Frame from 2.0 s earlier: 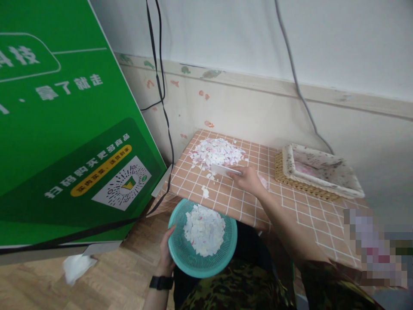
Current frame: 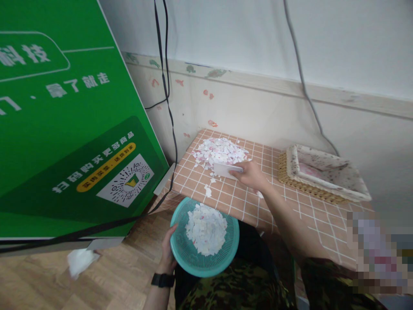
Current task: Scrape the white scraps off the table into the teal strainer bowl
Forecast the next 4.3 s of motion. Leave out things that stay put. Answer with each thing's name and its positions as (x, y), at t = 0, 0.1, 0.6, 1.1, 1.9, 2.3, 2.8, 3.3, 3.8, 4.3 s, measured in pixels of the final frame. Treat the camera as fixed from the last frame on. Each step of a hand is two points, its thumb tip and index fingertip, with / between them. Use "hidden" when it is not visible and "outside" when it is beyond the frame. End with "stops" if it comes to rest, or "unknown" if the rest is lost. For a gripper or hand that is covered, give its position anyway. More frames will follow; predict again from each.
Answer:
white flat scraper: (228, 171) (227, 169) (226, 171) (234, 173) (238, 173) (233, 172) (229, 171) (228, 170) (225, 178) (234, 182)
right hand: (232, 171)/(232, 175) (232, 170)/(232, 174) (231, 173)/(227, 173) (241, 172)/(238, 173) (242, 174)/(241, 173) (237, 173)/(236, 173) (234, 171)/(230, 169) (232, 172)/(228, 169) (231, 181)/(225, 179) (239, 186)/(234, 182)

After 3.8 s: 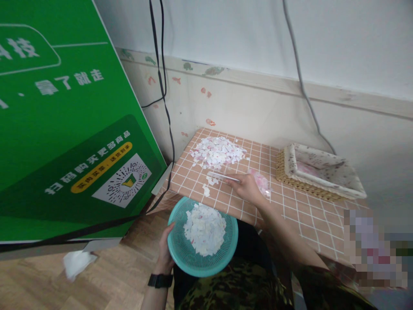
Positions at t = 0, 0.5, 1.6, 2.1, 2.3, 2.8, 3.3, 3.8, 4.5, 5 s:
white flat scraper: (223, 177) (232, 181) (216, 213) (209, 206) (226, 193) (241, 168) (239, 171) (235, 171) (235, 167) (232, 168)
small clump of white scraps: (206, 189) (206, 189) (206, 189) (195, 209) hidden hidden hidden hidden hidden hidden
left hand: (177, 225)/(180, 222) (177, 223)/(182, 221) (170, 220)/(179, 216) (168, 220)/(175, 216) (169, 221)/(175, 218) (179, 227)/(183, 224) stops
right hand: (229, 180)/(223, 178) (237, 185)/(232, 182) (225, 217)/(217, 213) (218, 211)/(208, 206) (233, 197)/(226, 193) (245, 172)/(243, 170) (244, 175)/(240, 172) (239, 171)/(236, 170) (238, 166)/(237, 168) (237, 168)/(237, 171)

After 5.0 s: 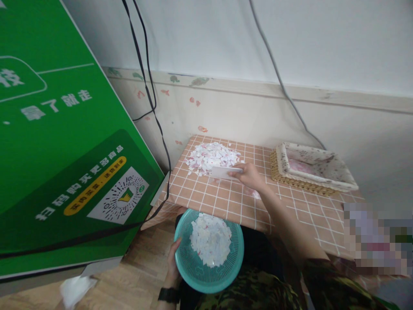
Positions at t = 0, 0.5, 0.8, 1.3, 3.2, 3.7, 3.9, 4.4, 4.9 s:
white flat scraper: (226, 173) (227, 176) (224, 171) (220, 168) (244, 183) (276, 181) (272, 181) (260, 173) (249, 176)
right hand: (231, 173)/(232, 175) (230, 176)/(230, 177) (228, 170)/(228, 174) (224, 168)/(225, 172) (247, 189)/(244, 184) (278, 186)/(277, 182) (277, 185)/(275, 181) (263, 175)/(258, 172) (253, 179)/(250, 176)

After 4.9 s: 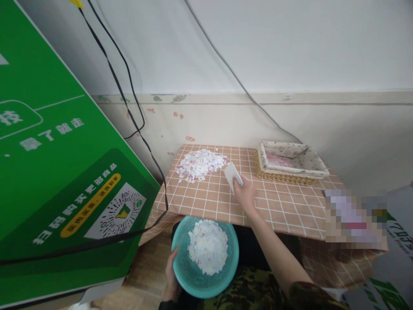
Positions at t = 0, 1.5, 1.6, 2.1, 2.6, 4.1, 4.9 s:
white flat scraper: (233, 177) (234, 181) (224, 180) (205, 167) (205, 167) (205, 173) (206, 169)
right hand: (236, 178)/(234, 176) (238, 179)/(237, 179) (229, 180)/(227, 181) (210, 165)/(209, 167) (209, 166)/(211, 167) (207, 172)/(208, 171) (208, 169)/(210, 168)

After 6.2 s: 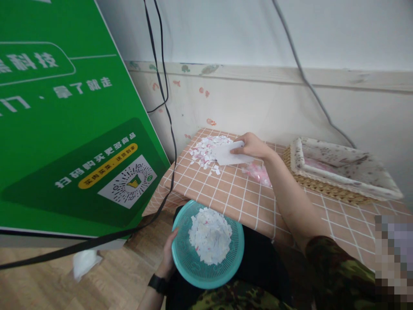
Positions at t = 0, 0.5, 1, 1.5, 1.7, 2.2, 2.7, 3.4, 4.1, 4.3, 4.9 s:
white flat scraper: (230, 152) (229, 154) (229, 157) (225, 158) (229, 157) (227, 157) (223, 158) (228, 157) (223, 158) (226, 159) (226, 159)
right hand: (234, 152)/(235, 152) (228, 153)/(231, 154) (230, 156)/(231, 155) (227, 157)/(228, 157) (229, 156)/(232, 156) (228, 157)/(230, 157) stops

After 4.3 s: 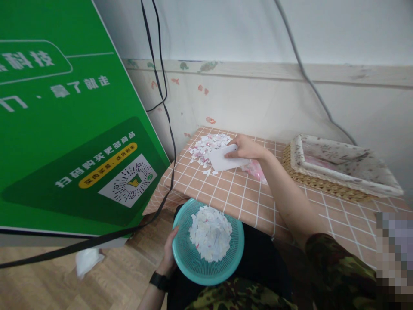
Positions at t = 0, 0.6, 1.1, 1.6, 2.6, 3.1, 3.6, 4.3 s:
white flat scraper: (226, 158) (226, 157) (225, 157) (231, 156) (222, 153) (219, 154) (215, 159) (225, 155)
right hand: (228, 156)/(227, 156) (227, 156)/(228, 156) (226, 156)/(227, 156) (232, 155)/(232, 155) (229, 155)/(225, 152) (224, 156)/(220, 154) (221, 159)/(218, 156) (228, 156)/(228, 156)

